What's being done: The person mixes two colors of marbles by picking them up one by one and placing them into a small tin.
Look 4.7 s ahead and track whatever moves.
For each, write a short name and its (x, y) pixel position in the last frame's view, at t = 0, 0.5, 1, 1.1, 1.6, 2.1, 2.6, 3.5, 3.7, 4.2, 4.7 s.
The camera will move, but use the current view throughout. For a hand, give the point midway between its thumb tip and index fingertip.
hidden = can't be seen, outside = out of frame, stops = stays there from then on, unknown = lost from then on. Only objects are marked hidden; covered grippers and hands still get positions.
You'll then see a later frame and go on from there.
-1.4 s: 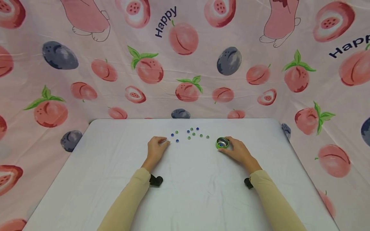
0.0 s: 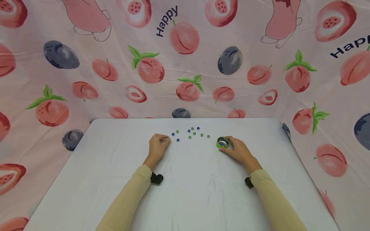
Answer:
green glass marble: (169, 138) (173, 137) (181, 136) (183, 136) (192, 135) (203, 136) (211, 137) (220, 140) (220, 140) hidden hidden
left hand: (163, 139) (167, 137) (176, 135) (178, 135) (187, 135) (197, 137) (206, 137) (215, 141) (215, 141) (213, 141) (208, 140)

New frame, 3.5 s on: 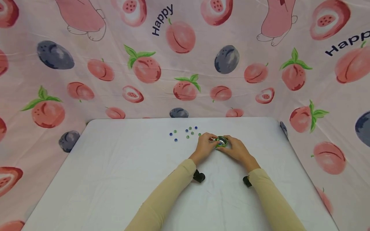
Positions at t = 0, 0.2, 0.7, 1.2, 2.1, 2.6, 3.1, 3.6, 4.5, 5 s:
left hand: (212, 140) (212, 140) (211, 140) (205, 139) (184, 135) (174, 136) (171, 138) (171, 139) (170, 138) (172, 136)

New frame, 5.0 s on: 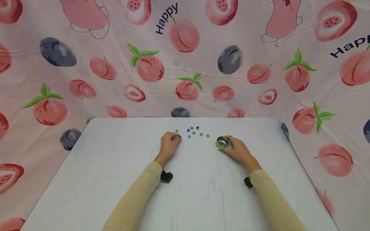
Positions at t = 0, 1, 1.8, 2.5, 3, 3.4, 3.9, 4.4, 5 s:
blue glass marble: (180, 137) (198, 135) (214, 137) (219, 139) (220, 141) hidden hidden hidden hidden
left hand: (174, 137) (193, 134) (209, 137) (214, 139) (214, 141) (213, 141) (207, 139) (197, 137) (187, 134)

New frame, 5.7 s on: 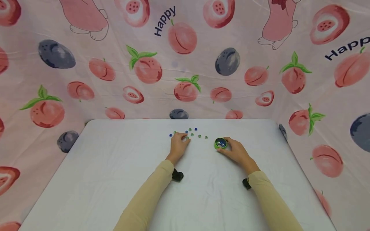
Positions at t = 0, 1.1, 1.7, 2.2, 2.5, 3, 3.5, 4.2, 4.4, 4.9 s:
green glass marble: (187, 137) (188, 137) (196, 136) (204, 137) (209, 139) (215, 141) (217, 142) (219, 143) hidden hidden
left hand: (183, 137) (183, 137) (191, 136) (199, 137) (204, 138) (209, 141) (212, 143) (212, 144) (210, 143) (202, 139)

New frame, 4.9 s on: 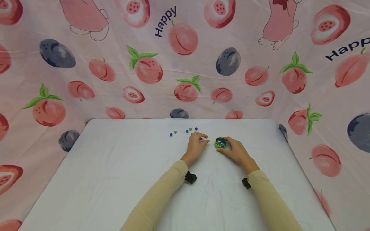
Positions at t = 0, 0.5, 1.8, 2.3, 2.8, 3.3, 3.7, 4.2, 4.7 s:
green glass marble: (207, 137) (207, 137) (206, 136) (207, 136) (211, 135) (216, 137) (216, 140) (218, 142) hidden
left hand: (202, 139) (202, 138) (201, 136) (201, 136) (206, 135) (210, 138) (211, 141) stops

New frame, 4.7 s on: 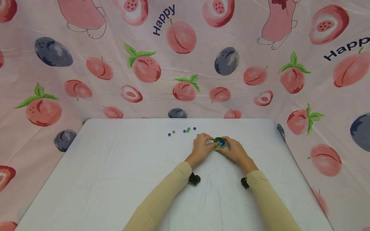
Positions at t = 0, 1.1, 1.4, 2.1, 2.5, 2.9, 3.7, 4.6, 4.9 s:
blue glass marble: (169, 135) (169, 135) (169, 135) (169, 135) (169, 134) (170, 134) (180, 130) (198, 132) (204, 134)
left hand: (209, 142) (182, 131) (175, 131) (165, 132) (165, 133) (165, 134) (176, 129) (193, 133) (199, 134)

